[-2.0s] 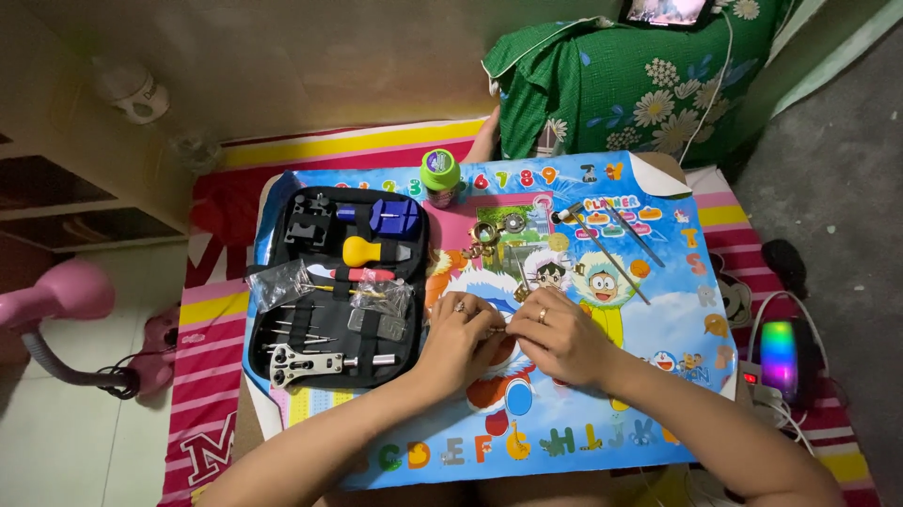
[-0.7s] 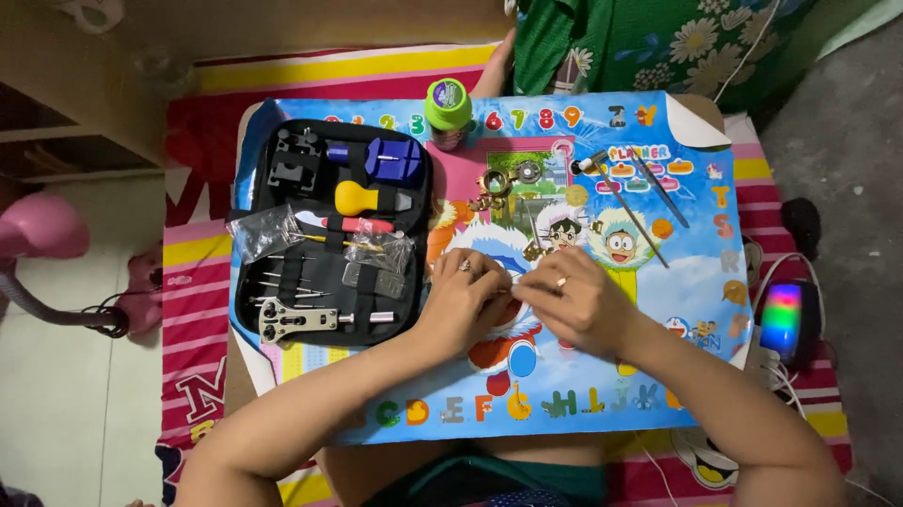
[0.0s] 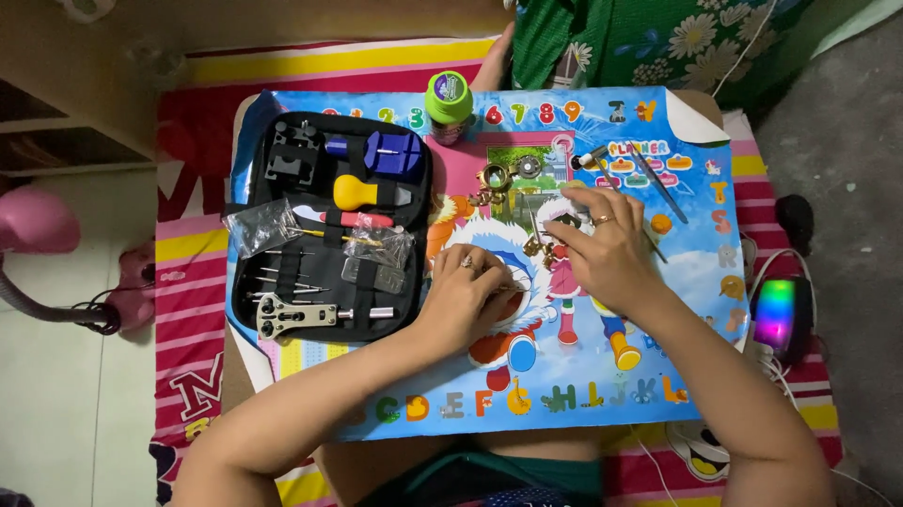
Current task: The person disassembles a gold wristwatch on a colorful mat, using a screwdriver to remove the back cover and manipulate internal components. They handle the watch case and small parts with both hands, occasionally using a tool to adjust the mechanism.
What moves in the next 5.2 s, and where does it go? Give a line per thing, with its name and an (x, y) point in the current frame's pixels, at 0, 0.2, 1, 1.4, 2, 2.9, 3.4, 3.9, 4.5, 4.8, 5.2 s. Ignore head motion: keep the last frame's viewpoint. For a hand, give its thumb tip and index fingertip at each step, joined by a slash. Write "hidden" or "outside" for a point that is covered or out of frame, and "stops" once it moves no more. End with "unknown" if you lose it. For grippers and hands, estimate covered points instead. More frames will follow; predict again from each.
right hand: (569, 227)/(546, 228) (576, 220)/(554, 223) (562, 221)/(564, 227) (563, 228)/(570, 234) (600, 229)/(595, 227) (588, 217)/(588, 228) (565, 232)/(575, 244) (570, 231)/(560, 233) (569, 236)/(554, 238) (542, 261)/(529, 261) (539, 264)/(529, 265)

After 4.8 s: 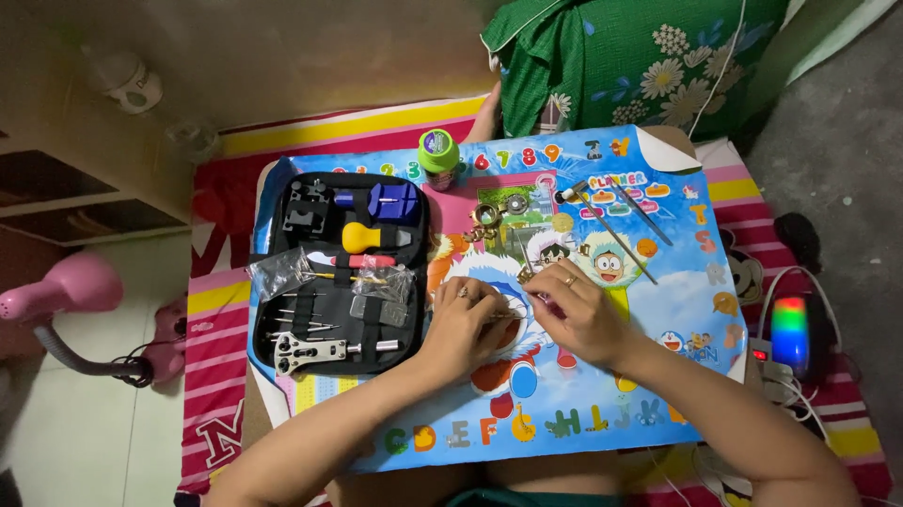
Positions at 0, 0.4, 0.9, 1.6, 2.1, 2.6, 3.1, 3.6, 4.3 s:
small thin metal screwdriver: (542, 296) (540, 295) hidden hidden (531, 315) (522, 309) (531, 300) (531, 317) (530, 319)
right hand: (534, 291)/(522, 292) (533, 294)/(523, 296) (517, 316)/(511, 318) (513, 324)/(502, 326) (518, 313)/(504, 315) (528, 310)/(516, 305) (529, 307)/(535, 287) (521, 313)/(515, 317) (523, 316)/(514, 322)

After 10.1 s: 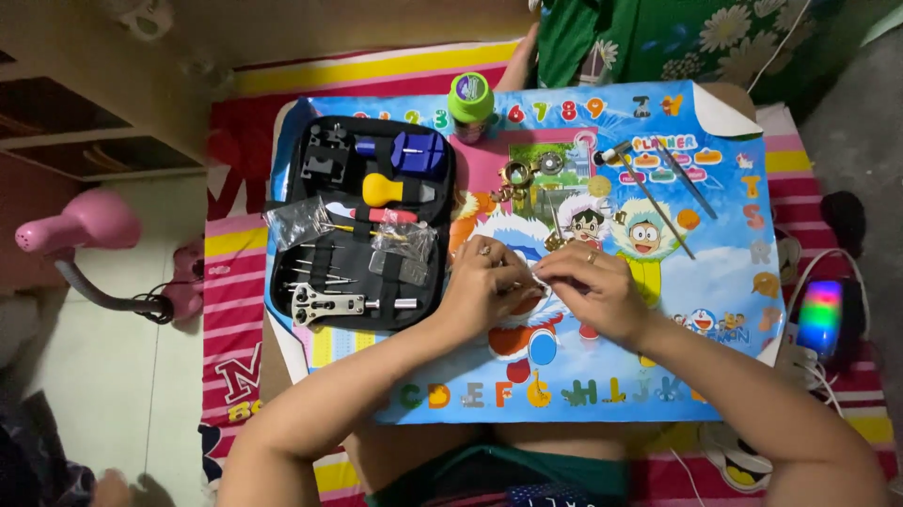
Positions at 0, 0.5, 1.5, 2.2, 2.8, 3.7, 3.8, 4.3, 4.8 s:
small thin metal screwdriver: (556, 279) (556, 283) (549, 284) (554, 293) (553, 292) (545, 290) (544, 290) (540, 288) hidden
right hand: (553, 275)/(537, 276) (547, 277)/(535, 279) (550, 284)/(535, 282) (542, 288)/(528, 291) (539, 286)/(526, 286) (543, 289)/(530, 290) (542, 289)/(530, 290) (538, 286)/(530, 287) (543, 281)/(528, 281)

